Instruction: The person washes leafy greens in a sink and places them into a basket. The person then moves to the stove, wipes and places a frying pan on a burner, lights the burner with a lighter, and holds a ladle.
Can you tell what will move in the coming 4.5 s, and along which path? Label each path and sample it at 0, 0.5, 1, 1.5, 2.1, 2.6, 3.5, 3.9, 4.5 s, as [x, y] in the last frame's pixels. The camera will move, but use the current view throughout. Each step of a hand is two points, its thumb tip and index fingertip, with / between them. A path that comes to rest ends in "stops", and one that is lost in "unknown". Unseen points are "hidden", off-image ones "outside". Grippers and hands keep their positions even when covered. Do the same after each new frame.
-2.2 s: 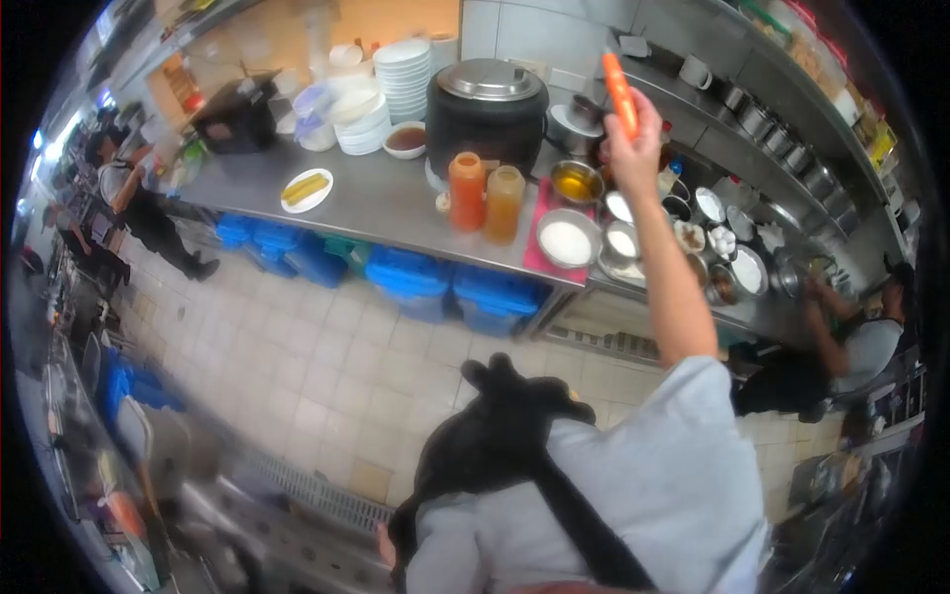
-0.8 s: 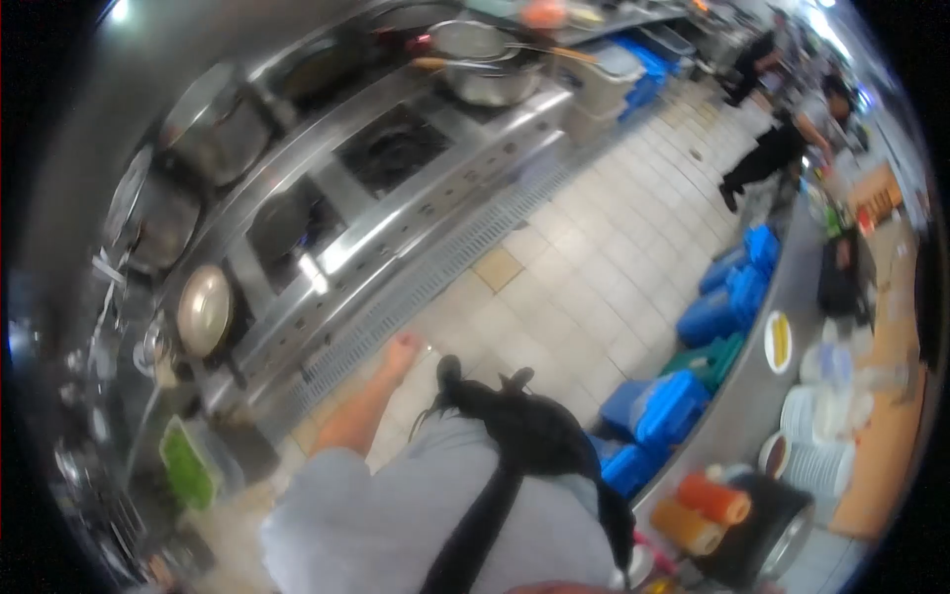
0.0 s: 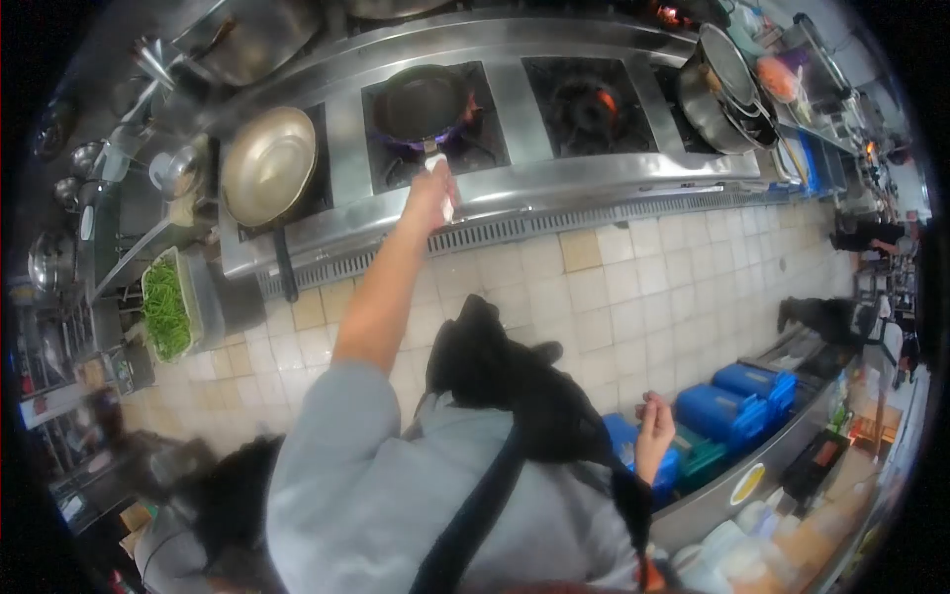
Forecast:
small black frying pan with white-wrapped handle: [420, 105] [430, 119] [438, 118] [431, 122] stops
long steel ladle with wooden handle: [726, 102] [726, 102] [726, 102] [726, 102] [726, 102] [726, 102] [737, 62] [751, 90] [764, 74]
left hand: [445, 161]/[451, 175] [436, 178]/[450, 192] [443, 175]/[453, 184] [434, 182]/[451, 200] [514, 234]/[514, 219] [763, 168]/[777, 152] [717, 20]/[717, 10] [702, 17]/[711, 18] [749, 121]/[738, 97]
right hand: [650, 403]/[648, 395] [632, 401]/[629, 394] [620, 402]/[618, 395] [620, 397]/[616, 391] [625, 379]/[620, 375] [696, 328]/[690, 324] [724, 263]/[718, 261] [732, 182]/[726, 175] [757, 85]/[752, 72]

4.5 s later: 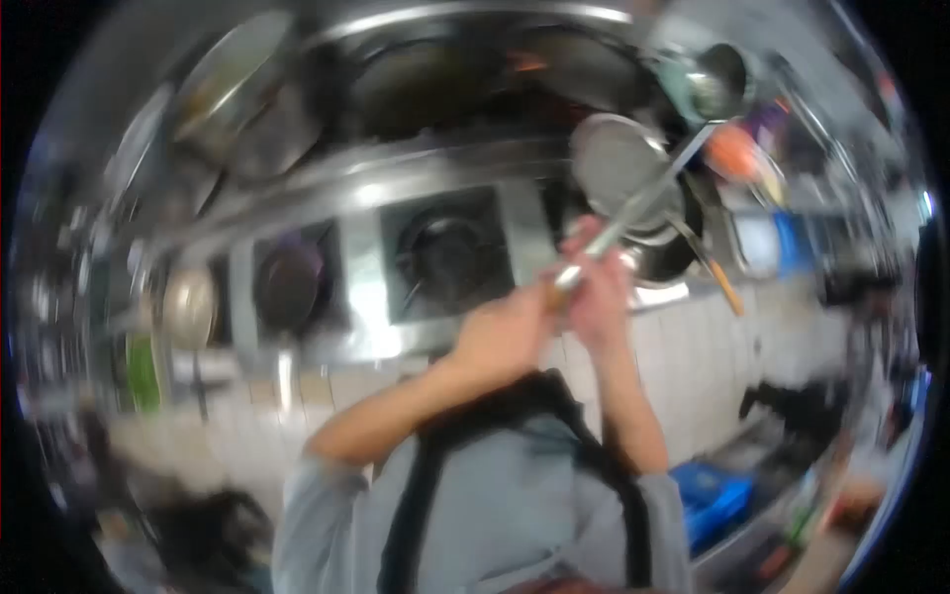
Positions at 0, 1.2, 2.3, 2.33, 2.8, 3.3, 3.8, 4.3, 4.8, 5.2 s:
long steel ladle with wooden handle: [641, 200] [645, 106] [613, 127] [613, 127] [599, 124] [579, 119] [392, 308] [334, 326] [324, 323] [334, 322]
left hand: [551, 319]/[542, 281] [381, 450]/[379, 456] [395, 487]/[397, 489] [395, 487]/[398, 489] [405, 510]/[406, 513] [404, 520]/[405, 520] [264, 431]/[274, 425] [294, 390]/[298, 385] [281, 363]/[294, 365] [281, 381]/[290, 390]
right hand: [580, 254]/[586, 224] [652, 161]/[643, 143] [613, 151]/[616, 153] [613, 150]/[617, 154] [647, 133]/[629, 134] [650, 203]/[615, 188] [382, 367]/[370, 348] [319, 387]/[316, 358] [305, 390]/[303, 364] [317, 406]/[315, 374]

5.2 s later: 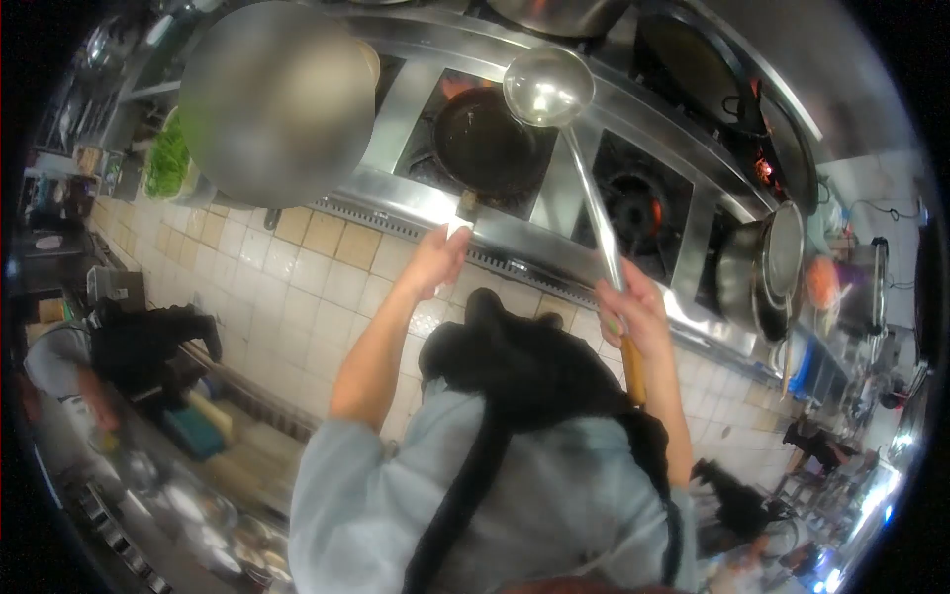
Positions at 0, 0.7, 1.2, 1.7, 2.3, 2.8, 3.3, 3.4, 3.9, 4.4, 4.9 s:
small black frying pan with white-wrapped handle: [484, 141] [526, 159] [529, 172] [573, 158] [691, 215] [783, 221] [815, 151] [816, 149] [825, 143] [821, 141] [801, 123]
long steel ladle with wooden handle: [597, 211] [619, 225] [627, 233] [658, 232] [776, 371] [778, 398] [793, 361] [792, 357] [791, 352] [800, 362] [797, 354]
left hand: [468, 229]/[467, 244] [483, 252]/[484, 268] [490, 268]/[487, 281] [532, 249]/[530, 261] [669, 309]/[661, 316] [792, 314]/[781, 316] [816, 196]/[806, 193] [814, 182]/[806, 172] [824, 171]/[820, 159] [818, 167]/[806, 151] [799, 182]/[788, 168]
right hand: [605, 292]/[599, 255] [623, 326]/[620, 283] [626, 329]/[628, 289] [658, 350]/[653, 306] [740, 432]/[747, 402] [749, 439]/[755, 418] [769, 407]/[769, 390] [768, 401]/[768, 385] [769, 390]/[771, 378] [777, 395]/[783, 381] [775, 387]/[778, 372]

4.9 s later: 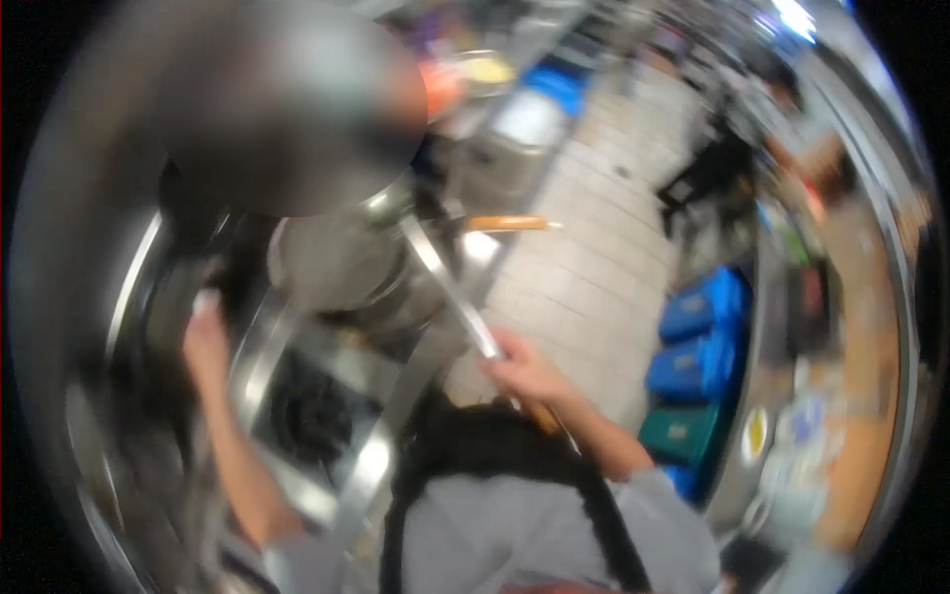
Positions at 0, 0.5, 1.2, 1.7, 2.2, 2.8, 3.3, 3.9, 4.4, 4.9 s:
small black frying pan with white-wrapped handle: [190, 208] [222, 475] [253, 550] [264, 539] stops
long steel ladle with wooden handle: [450, 290] [439, 322] [367, 484] [330, 495] [356, 474] [391, 460] [392, 458] [386, 466] [374, 474] [362, 496]
left hand: [217, 302]/[212, 309] [344, 560]/[343, 552] [302, 587]/[321, 589] [307, 578]/[324, 573] [356, 572]/[359, 568] [351, 550]/[352, 549] [350, 543]/[355, 547] [352, 545]/[354, 547] [338, 593]/[346, 582] [311, 572]/[323, 564]
right hand: [485, 366]/[472, 332] [520, 383]/[485, 357] [437, 521]/[417, 494] [388, 534]/[378, 507] [420, 522]/[407, 494] [452, 513]/[437, 491] [450, 512]/[438, 490] [439, 516]/[430, 493] [433, 524]/[422, 500] [435, 547]/[419, 519]

